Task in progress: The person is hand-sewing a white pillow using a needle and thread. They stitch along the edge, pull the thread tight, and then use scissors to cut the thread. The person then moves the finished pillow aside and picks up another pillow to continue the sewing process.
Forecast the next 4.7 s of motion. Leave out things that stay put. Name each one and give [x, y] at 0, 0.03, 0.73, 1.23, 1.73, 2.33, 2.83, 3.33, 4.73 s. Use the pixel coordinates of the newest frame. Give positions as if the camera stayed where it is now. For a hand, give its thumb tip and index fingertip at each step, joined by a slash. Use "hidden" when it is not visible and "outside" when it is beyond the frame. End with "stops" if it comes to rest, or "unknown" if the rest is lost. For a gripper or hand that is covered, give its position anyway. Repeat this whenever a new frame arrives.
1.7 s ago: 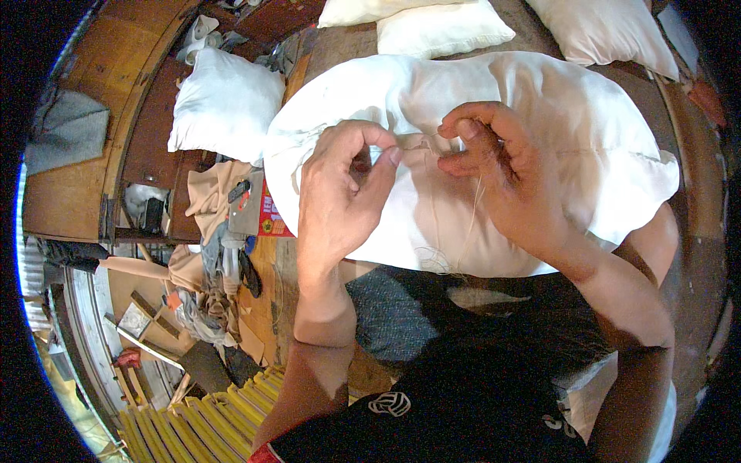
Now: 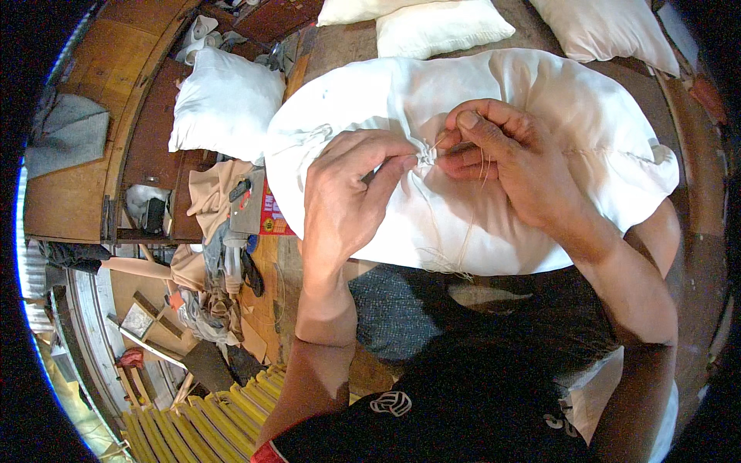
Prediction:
curved needle with thread: [452, 132] [452, 132] [451, 133] [452, 133] [449, 139] [448, 140] [450, 132] [451, 136] [419, 163]
left hand: [401, 161]/[403, 152] [402, 162]/[405, 153] [404, 159]/[407, 152] [410, 159]/[411, 153] [407, 159]/[403, 155] [408, 160]/[407, 159] [418, 173]/[415, 156] [420, 171]/[421, 152] [406, 171]/[404, 168]
right hand: [466, 114]/[448, 132] [467, 114]/[449, 133] [467, 116]/[449, 131] [467, 116]/[449, 128] [463, 131]/[448, 139] [460, 127]/[443, 137] [468, 119]/[453, 131] [467, 120]/[453, 133] [475, 119]/[452, 127]

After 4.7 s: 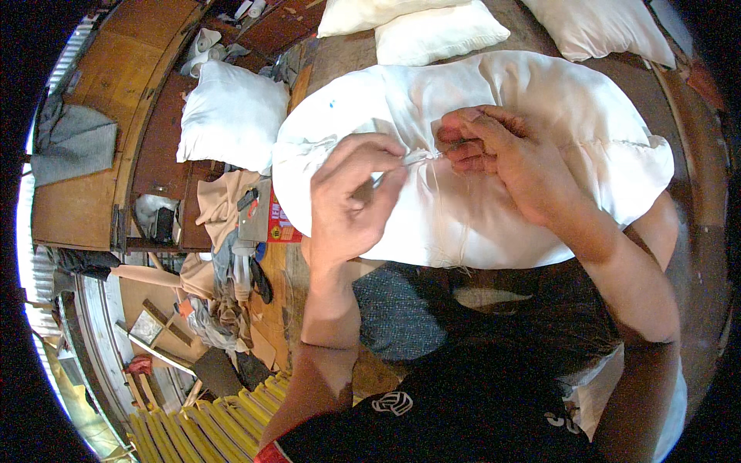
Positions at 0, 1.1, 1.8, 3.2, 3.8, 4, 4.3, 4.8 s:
large white pillow: [471, 159] [484, 153] [476, 155] [454, 146] [459, 150] [458, 153] [451, 154] [451, 153]
curved needle with thread: [412, 161] [112, 264] [179, 246] [405, 272] [463, 115] [456, 121] [436, 121] [423, 123]
left hand: [401, 169]/[398, 165] [106, 261]/[111, 260] [185, 243]/[182, 242] [390, 274]/[384, 267] [400, 155]/[401, 130] [393, 158]/[396, 131] [392, 157]/[395, 137] [381, 152]/[381, 139]
right hand: [466, 115]/[446, 125] [503, 148]/[486, 135] [511, 154]/[497, 142] [430, 276]/[428, 260] [489, 115]/[472, 110] [476, 122]/[464, 113] [461, 123]/[450, 116] [450, 128]/[440, 120]

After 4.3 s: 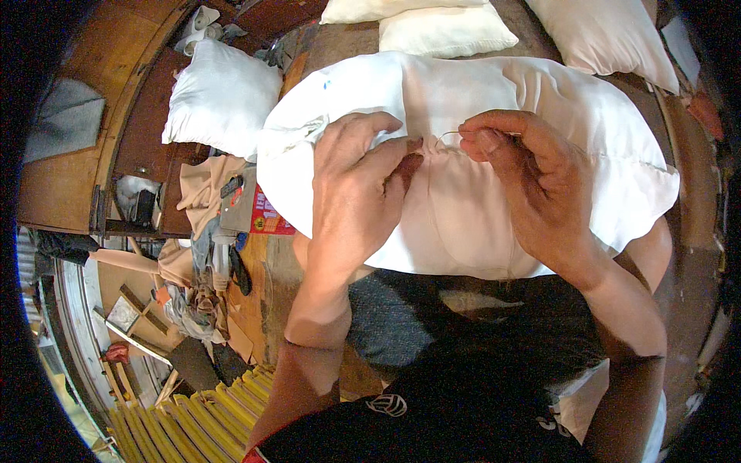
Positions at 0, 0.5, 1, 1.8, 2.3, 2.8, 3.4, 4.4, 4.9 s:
large white pillow: [465, 166] [468, 166] [473, 166] [475, 167] [472, 168] [475, 168] [476, 167] [478, 169] [484, 169]
curved needle with thread: [460, 132] [447, 132] [438, 137] [459, 133] [449, 138] [447, 137] [456, 134] [446, 143] [456, 134]
right hand: [488, 138]/[474, 128] [477, 142]/[465, 131] [465, 143]/[454, 132] [470, 132]/[460, 137] [466, 138]/[458, 131] [465, 135]/[454, 139] [470, 118]/[452, 133] [464, 142]/[454, 139] [473, 117]/[451, 137]

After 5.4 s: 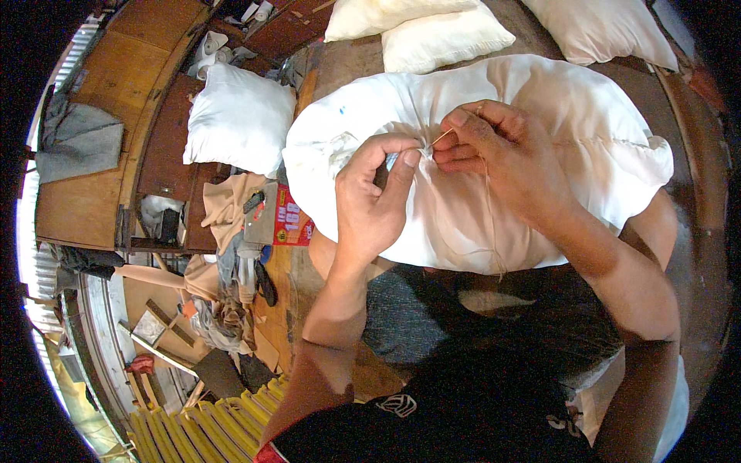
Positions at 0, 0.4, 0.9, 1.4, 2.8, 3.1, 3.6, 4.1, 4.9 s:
left hand: [411, 156]/[412, 146] [419, 164]/[416, 148] [418, 158]/[414, 147] [421, 159]/[419, 147] [412, 151]/[411, 143] [424, 156]/[422, 144] [418, 146]/[419, 131] [419, 150]/[422, 135] [415, 149]/[411, 135]
right hand: [458, 113]/[443, 132] [461, 114]/[447, 133] [462, 113]/[448, 128] [463, 110]/[448, 127] [465, 118]/[449, 129] [469, 106]/[453, 116] [471, 104]/[454, 119] [461, 108]/[446, 125] [463, 113]/[449, 127]

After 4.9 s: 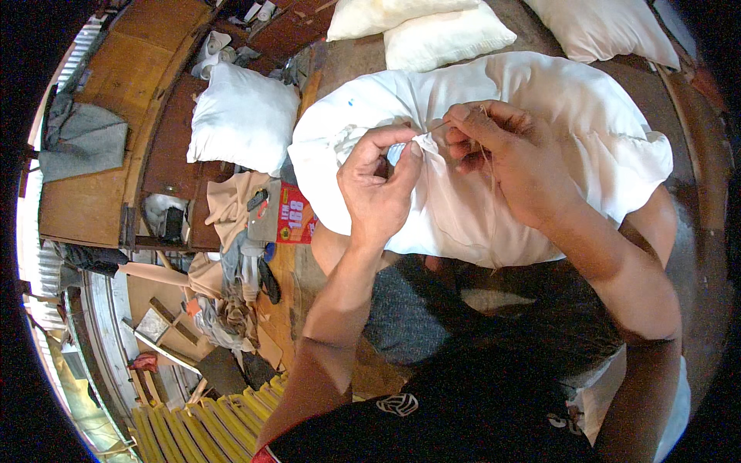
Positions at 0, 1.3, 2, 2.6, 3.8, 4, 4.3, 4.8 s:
curved needle with thread: [441, 125] [125, 295] hidden [109, 214] [133, 263] [101, 327] [283, 243] [420, 215]
left hand: [415, 147]/[411, 134] [117, 317]/[105, 286] unknown
right hand: [461, 112]/[447, 126] [545, 69]/[490, 57] [481, 151]/[470, 134] [495, 147]/[482, 135] [525, 150]/[525, 144] [523, 141]/[526, 138] [477, 193]/[466, 182] [453, 255]/[423, 234]

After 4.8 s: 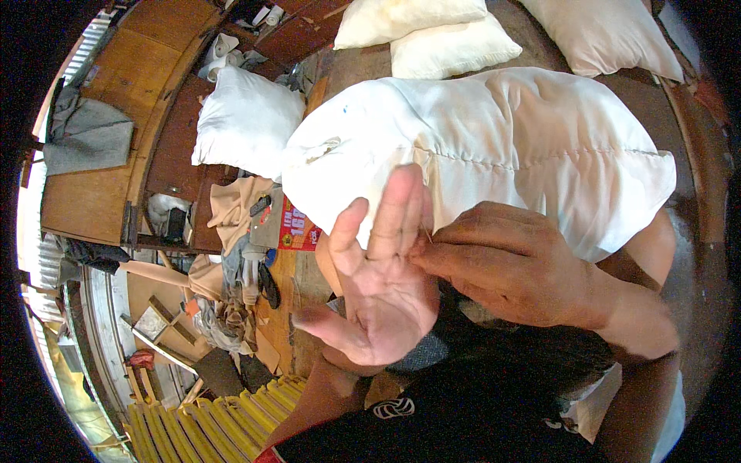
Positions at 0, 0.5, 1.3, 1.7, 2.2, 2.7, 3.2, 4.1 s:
curved needle with thread: [421, 237] [505, 145] [465, 120] [442, 136] [439, 139] [434, 145] [432, 145] [455, 129]
left hand: [293, 327]/[346, 194] [383, 179]/[386, 161] [403, 161]/[404, 146] stops
right hand: [452, 275]/[423, 255] [509, 145]/[502, 127] [451, 134]/[442, 122] [448, 141]/[438, 130] [450, 146]/[440, 135] [443, 149]/[437, 142] [447, 148]/[434, 141] [448, 130]/[434, 139]

